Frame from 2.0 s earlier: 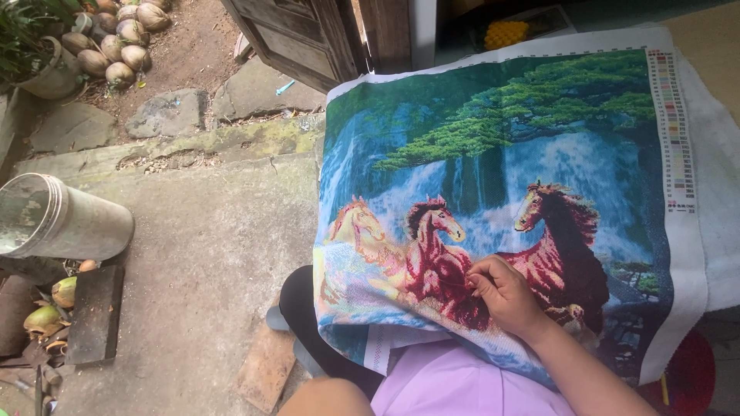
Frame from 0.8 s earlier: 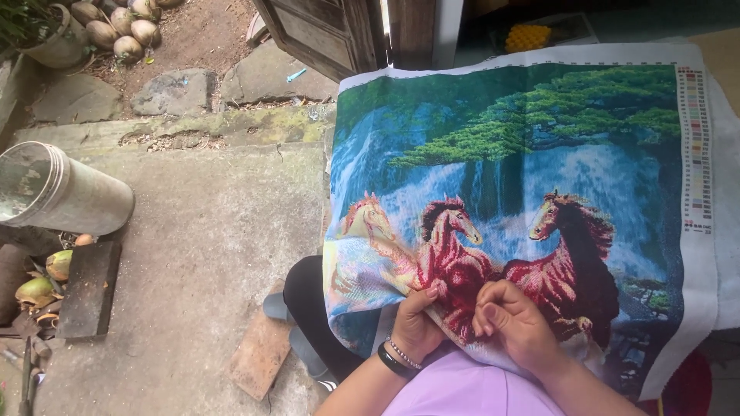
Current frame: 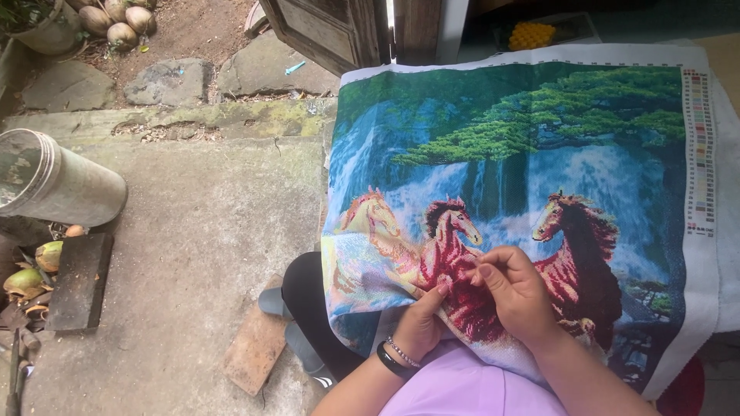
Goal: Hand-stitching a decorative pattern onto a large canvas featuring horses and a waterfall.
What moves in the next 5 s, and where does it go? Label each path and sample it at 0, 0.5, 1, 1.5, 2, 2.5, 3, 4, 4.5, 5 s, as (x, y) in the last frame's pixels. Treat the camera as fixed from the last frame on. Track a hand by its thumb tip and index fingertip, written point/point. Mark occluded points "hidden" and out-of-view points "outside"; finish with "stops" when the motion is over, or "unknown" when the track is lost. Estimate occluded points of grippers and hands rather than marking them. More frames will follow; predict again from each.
needle with red thread: (473, 260) (458, 290) (457, 289) (458, 288) (458, 287) (456, 287) (455, 287) (454, 286) (454, 289) hidden
right hand: (483, 268)/(481, 264) (466, 298)/(460, 293) (467, 295)/(462, 293) (461, 290)/(464, 296) (466, 287)/(465, 295) (467, 289)/(460, 289) (465, 287)/(459, 289) (463, 288)/(457, 288) (461, 287)/(455, 292) (463, 288)/(442, 276)

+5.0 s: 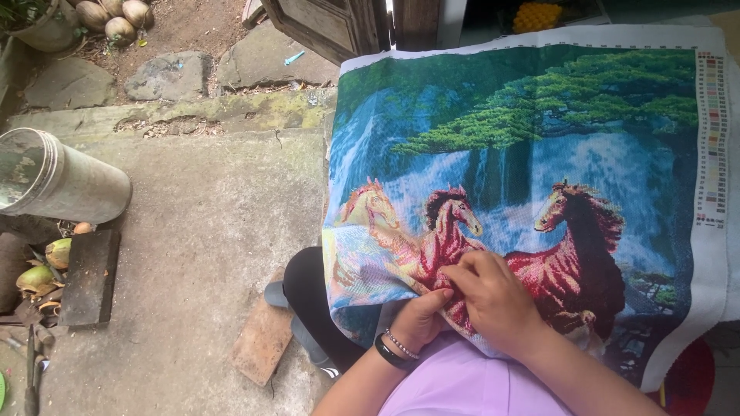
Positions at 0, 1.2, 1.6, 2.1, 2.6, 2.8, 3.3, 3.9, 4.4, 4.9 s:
left hand: (453, 291)/(461, 270) (453, 284)/(464, 267) (453, 286)/(464, 275) (452, 285)/(461, 270) (451, 285)/(464, 280) (450, 287)/(461, 282) (452, 286)/(463, 278) (450, 287)/(461, 277) (452, 301)/(458, 279) (450, 277)/(462, 263)
right hand: (466, 282)/(444, 270) (469, 286)/(460, 278) (469, 290)/(461, 282) (468, 289)/(460, 283) (469, 289)/(464, 287) (467, 289)/(462, 287) (467, 288)/(464, 286) (465, 290)/(465, 288) (466, 279)/(464, 284) (466, 281)/(461, 280)

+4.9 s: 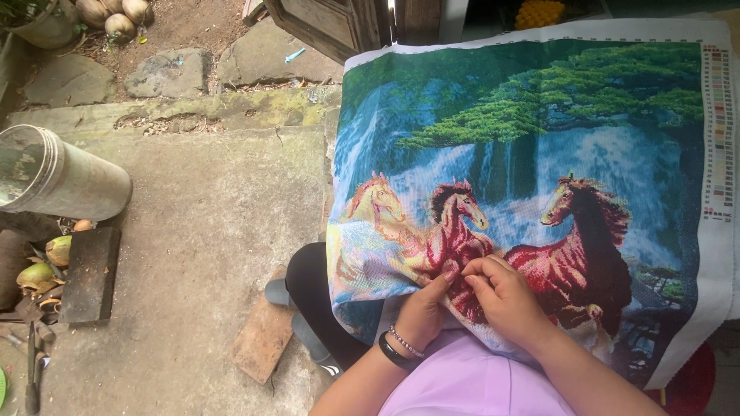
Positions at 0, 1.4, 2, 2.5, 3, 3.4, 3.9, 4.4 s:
needle with red thread: (460, 274) hidden hidden (495, 273) (465, 279) (460, 278) (458, 276) hidden
left hand: (454, 272)/(465, 259) (456, 281)/(462, 264) (452, 285)/(458, 280) (457, 275)/(470, 264) (451, 279)/(460, 267) (451, 279)/(460, 265) (451, 279)/(457, 269) (450, 279)/(457, 275)
right hand: (470, 277)/(464, 276) (479, 279)/(463, 267) (440, 290)/(423, 284) (507, 271)/(502, 272) (474, 286)/(468, 278) (471, 285)/(462, 276) (471, 284)/(462, 275) (465, 283)/(468, 282)

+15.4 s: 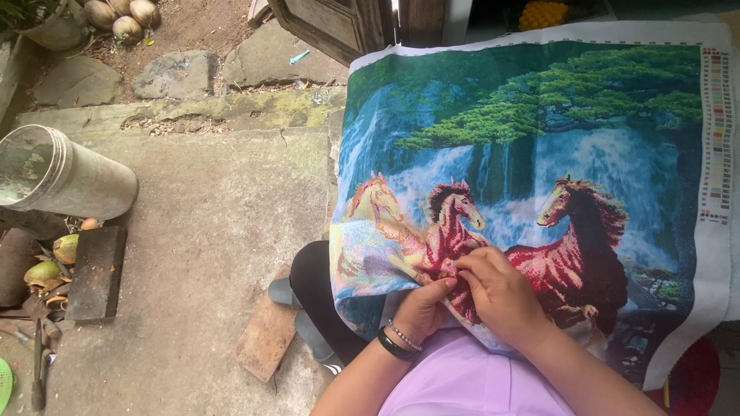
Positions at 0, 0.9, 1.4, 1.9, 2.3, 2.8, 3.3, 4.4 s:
horse and waterfall cross-stitch canvas: (520, 195) (528, 195) (526, 198) (525, 198) (525, 197) (536, 192) (541, 192) (533, 192)
needle with red thread: (454, 269) hidden hidden hidden hidden (477, 233) (476, 231) (500, 234)
left hand: (456, 280)/(464, 264) (459, 286)/(472, 279) (457, 297)/(465, 302) (443, 302)/(447, 282) (441, 290)/(447, 282) (455, 278)/(461, 261) (460, 281)/(467, 256) (450, 284)/(457, 262)
right hand: (461, 271)/(457, 266) (461, 276)/(459, 276) (460, 280)/(453, 280) (424, 327)/(424, 332) (441, 326)/(439, 325) (475, 245)/(475, 246) (475, 244)/(475, 243) (508, 236)/(502, 237)

